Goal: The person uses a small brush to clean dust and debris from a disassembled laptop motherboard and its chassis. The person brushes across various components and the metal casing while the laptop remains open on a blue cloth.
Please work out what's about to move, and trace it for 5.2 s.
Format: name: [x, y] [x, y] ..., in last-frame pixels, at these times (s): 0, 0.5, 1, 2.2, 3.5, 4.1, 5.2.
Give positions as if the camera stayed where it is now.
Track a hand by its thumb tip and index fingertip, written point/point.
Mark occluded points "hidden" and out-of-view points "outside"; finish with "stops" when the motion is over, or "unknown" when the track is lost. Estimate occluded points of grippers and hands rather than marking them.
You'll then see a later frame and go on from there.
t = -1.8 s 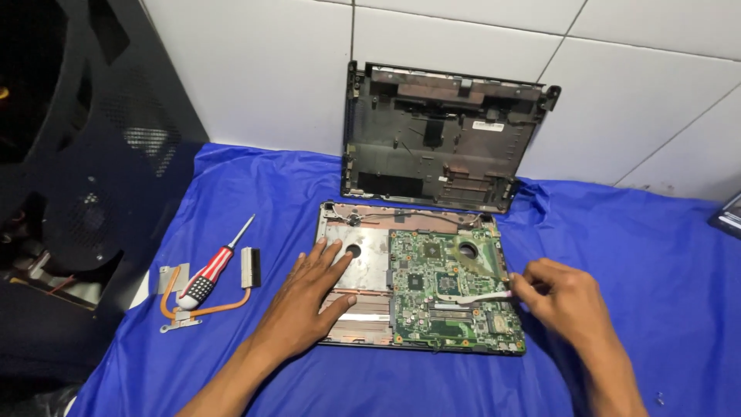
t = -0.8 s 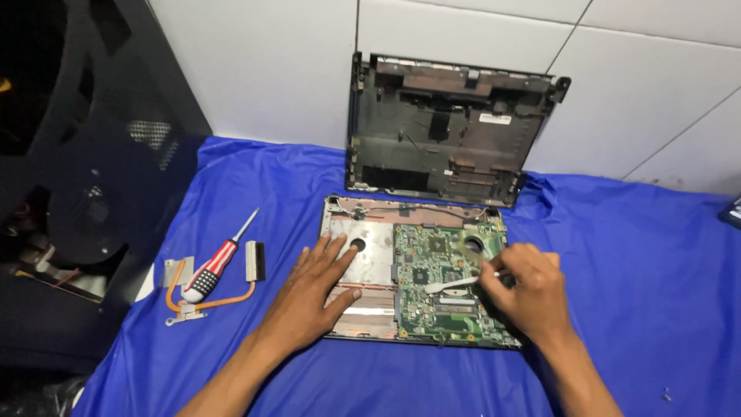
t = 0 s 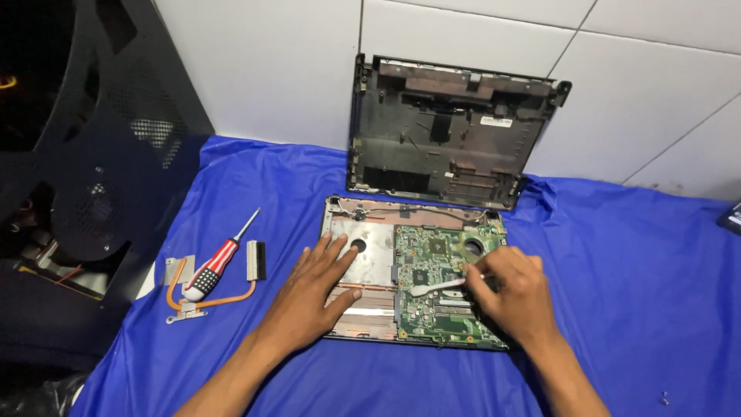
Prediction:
white and pink toothbrush: [456, 283] [450, 275] [443, 278] [402, 264] [454, 247] [437, 244] [466, 261]
left hand: [359, 293]/[357, 247] [359, 293]/[359, 246] [359, 293]/[358, 252] [372, 311]/[372, 271] [385, 308]/[388, 267] stops
right hand: [468, 269]/[482, 281] [457, 271]/[473, 274] [473, 309]/[451, 279] [407, 294]/[409, 282] [460, 279]/[457, 249] [435, 271]/[437, 248] [486, 271]/[473, 264]

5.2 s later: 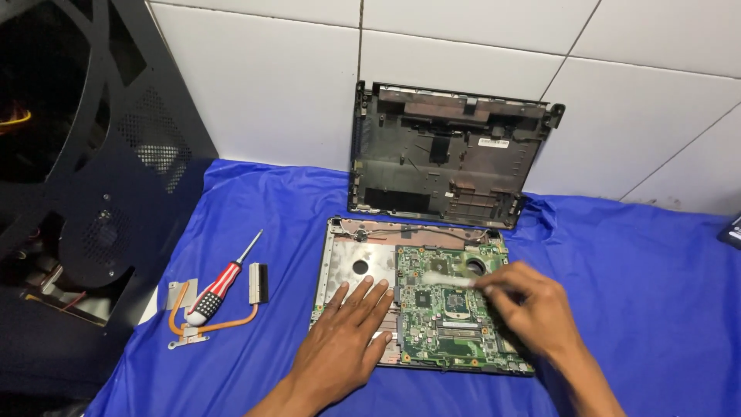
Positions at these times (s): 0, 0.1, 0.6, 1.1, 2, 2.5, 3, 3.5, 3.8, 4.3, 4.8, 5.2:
white and pink toothbrush: [470, 283] [472, 276] [490, 290] [500, 291] [469, 298] [467, 289] [461, 279] [458, 284] [450, 266] [440, 267] stops
right hand: [490, 293]/[478, 286] [494, 285]/[482, 279] [515, 294]/[503, 289] [526, 296]/[514, 290] [497, 301]/[480, 299] [491, 294]/[480, 291] [489, 291]/[478, 282] [486, 293]/[473, 283] [464, 296]/[458, 270] [443, 288]/[440, 266] [444, 287]/[443, 267] [446, 289]/[445, 268]

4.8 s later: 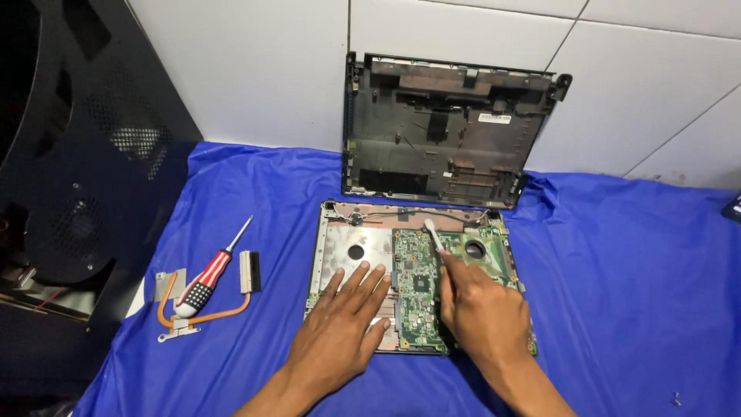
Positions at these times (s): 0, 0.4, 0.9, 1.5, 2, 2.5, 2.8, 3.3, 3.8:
white and pink toothbrush: [441, 250] [443, 252] [452, 253] [490, 254] [491, 257] [524, 296] [526, 304] [522, 318] [545, 319]
right hand: [444, 273]/[443, 251] [447, 274]/[446, 253] [457, 274]/[454, 255] [520, 272]/[504, 257] [514, 264]/[503, 256] [549, 278]/[544, 287] [544, 274]/[538, 282] [535, 286]/[523, 276] [563, 283]/[546, 274]

